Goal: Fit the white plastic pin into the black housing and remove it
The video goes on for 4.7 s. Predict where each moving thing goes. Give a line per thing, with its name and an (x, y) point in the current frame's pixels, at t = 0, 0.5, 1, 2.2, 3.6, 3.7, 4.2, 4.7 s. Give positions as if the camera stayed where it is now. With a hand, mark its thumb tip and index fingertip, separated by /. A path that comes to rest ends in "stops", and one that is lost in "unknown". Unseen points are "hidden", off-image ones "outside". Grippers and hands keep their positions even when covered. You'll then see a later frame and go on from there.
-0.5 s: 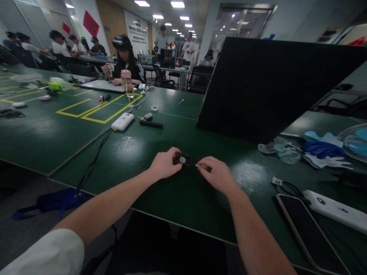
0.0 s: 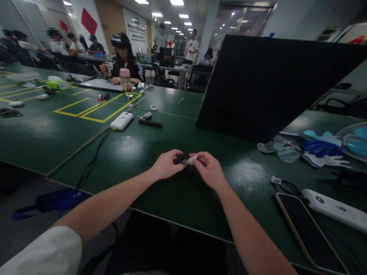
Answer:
black plastic housing: (182, 159) (182, 158) (181, 161) (108, 135) (170, 146) (173, 148) (179, 155) (177, 156)
white plastic pin: (192, 160) (191, 159) (191, 161) (123, 148) stops
small white round gear: (185, 161) (185, 160) (184, 161) (123, 157) hidden hidden hidden (198, 161)
left hand: (185, 166)/(184, 155) (185, 165)/(184, 154) (184, 167)/(182, 155) (112, 138)/(105, 129) (171, 150)/(167, 141) (173, 152)/(170, 142) (178, 160)/(175, 148) (178, 161)/(176, 149)
right hand: (194, 159)/(193, 157) (205, 156)/(205, 151) (244, 153)/(227, 150) (239, 147)/(222, 151) (185, 173)/(183, 170) (187, 171)/(185, 168) (187, 163)/(188, 162) (192, 164)/(195, 158)

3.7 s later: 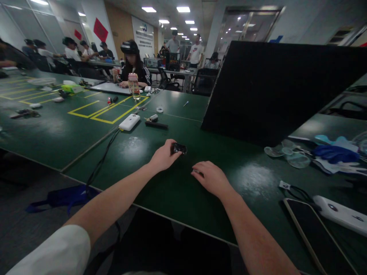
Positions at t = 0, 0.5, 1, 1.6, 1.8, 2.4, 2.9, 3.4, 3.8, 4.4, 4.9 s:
black plastic housing: (179, 149) (184, 156) (183, 158) (184, 159) (184, 159) (185, 161) (184, 161) (187, 159) stops
white plastic pin: (131, 148) (131, 148) (131, 148) (131, 148) (131, 148) (131, 148) (131, 148) (215, 158) (211, 159) (203, 160) (198, 161)
small white round gear: hidden hidden (203, 164) (192, 159) (189, 160) hidden hidden (187, 159) stops
left hand: (179, 153)/(175, 144) (184, 161)/(181, 150) (183, 162)/(181, 151) (186, 166)/(186, 154) (188, 167)/(188, 155) (188, 167)/(188, 155) (188, 167)/(188, 155) (187, 164)/(186, 153) stops
right hand: (193, 172)/(190, 170) (193, 164)/(193, 163) (197, 166)/(201, 160) (196, 161)/(193, 156) (193, 162)/(188, 159) (195, 163)/(192, 161) (195, 165)/(186, 164) (211, 158)/(211, 147) (202, 166)/(205, 156) (201, 163)/(202, 159) (199, 165)/(199, 155)

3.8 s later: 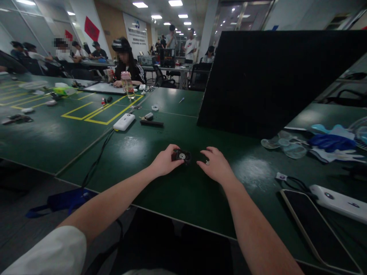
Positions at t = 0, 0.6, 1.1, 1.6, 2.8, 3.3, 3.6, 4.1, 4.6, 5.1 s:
black plastic housing: (182, 156) (182, 156) (180, 155) (180, 156) (136, 146) (118, 135) (145, 136) (202, 155) (175, 135) (181, 155)
white plastic pin: (207, 154) (198, 156) (194, 157) (190, 157) (142, 147) (131, 144) stops
small white round gear: (182, 156) (182, 156) (181, 156) (183, 157) hidden (148, 151) (148, 151) (173, 154) (197, 158) (197, 156)
left hand: (182, 161)/(179, 150) (182, 162)/(180, 151) (182, 161)/(179, 150) (183, 162)/(181, 152) (137, 152)/(140, 141) (122, 138)/(116, 130) (147, 136)/(141, 132) (205, 161)/(200, 152) (176, 138)/(173, 133) (182, 159)/(181, 149)
right hand: (199, 161)/(201, 151) (196, 159)/(197, 155) (195, 161)/(194, 150) (191, 161)/(190, 153) (242, 144)/(226, 144) (235, 144)/(221, 143) (243, 144)/(220, 145) (223, 145)/(216, 145) (197, 162)/(199, 154) (198, 155)/(196, 153)

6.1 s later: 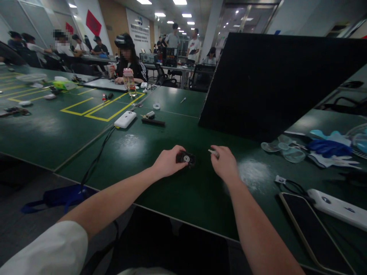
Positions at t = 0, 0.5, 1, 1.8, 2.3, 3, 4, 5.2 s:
black plastic housing: (186, 158) (182, 156) (183, 156) (182, 159) (139, 144) hidden (175, 134) (184, 158)
white plastic pin: (214, 153) (197, 157) (195, 156) (192, 162) (144, 146) (129, 151) stops
left hand: (185, 163)/(185, 152) (186, 162)/(184, 152) (187, 162)/(184, 151) (186, 165)/(187, 154) (138, 148)/(143, 141) unknown
right hand: (212, 153)/(209, 147) (196, 155)/(195, 153) (194, 156)/(194, 152) (245, 147)/(223, 149) (250, 148)/(221, 147) (247, 147)/(219, 147) (197, 157)/(197, 153) (192, 158)/(188, 157)

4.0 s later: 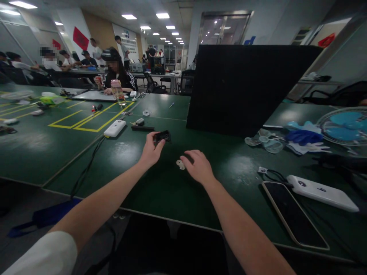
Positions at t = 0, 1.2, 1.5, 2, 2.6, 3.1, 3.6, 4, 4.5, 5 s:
black plastic housing: (162, 137) (173, 159) (173, 156) (172, 157) (170, 158) (170, 157) (119, 148) (107, 142) (144, 140) (198, 162)
white plastic pin: (182, 167) (182, 167) (199, 155) (188, 151) (180, 155) (180, 156) (128, 147) (125, 148) hidden hidden
small white round gear: (179, 163) (175, 158) (174, 157) (173, 158) (175, 159) (174, 157) (142, 155) (118, 153) (138, 160) (157, 166)
left hand: (164, 141)/(159, 134) (177, 164)/(177, 153) (174, 161)/(172, 151) (172, 162)/(170, 153) (175, 162)/(172, 154) (174, 161)/(173, 151) (120, 151)/(122, 142) (108, 145)/(109, 137) (143, 141)/(138, 137) (201, 166)/(198, 157)
right hand: (183, 156)/(185, 152) (179, 157)/(176, 157) (195, 153)/(198, 148) (185, 152)/(186, 149) (185, 153)/(184, 149) (229, 145)/(215, 146) (224, 143)/(208, 145) (221, 143)/(206, 146) (224, 143)/(206, 146) (241, 146)/(218, 146)

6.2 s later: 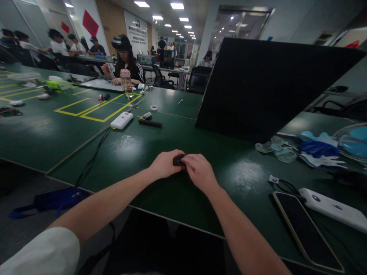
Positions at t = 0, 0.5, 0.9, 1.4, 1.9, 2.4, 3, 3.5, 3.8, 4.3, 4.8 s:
black plastic housing: (179, 160) (179, 158) (180, 159) (179, 160) (179, 160) (161, 153) (120, 137) (154, 138) (205, 162) (176, 143) (182, 155)
white plastic pin: hidden (200, 164) (205, 159) (189, 162) (190, 161) (171, 154) (191, 173) stops
small white round gear: (181, 163) (180, 157) (181, 158) (182, 162) (183, 161) (165, 153) hidden hidden hidden (199, 166) (200, 156)
left hand: (183, 167)/(185, 155) (181, 162)/(181, 152) (180, 163)/(181, 153) (184, 166)/(185, 157) (184, 165)/(183, 154) (164, 158)/(165, 147) (121, 140)/(121, 132) (156, 140)/(152, 134) (205, 167)/(203, 156) (178, 145)/(176, 138) (184, 161)/(184, 149)
right hand: (187, 162)/(180, 160) (202, 160)/(204, 154) (204, 161)/(202, 154) (188, 163)/(187, 161) (245, 150)/(224, 150) (248, 149)/(226, 148) (242, 147)/(221, 148) (248, 149)/(224, 148) (256, 151)/(231, 150) (203, 163)/(203, 158) (199, 157)/(200, 157)

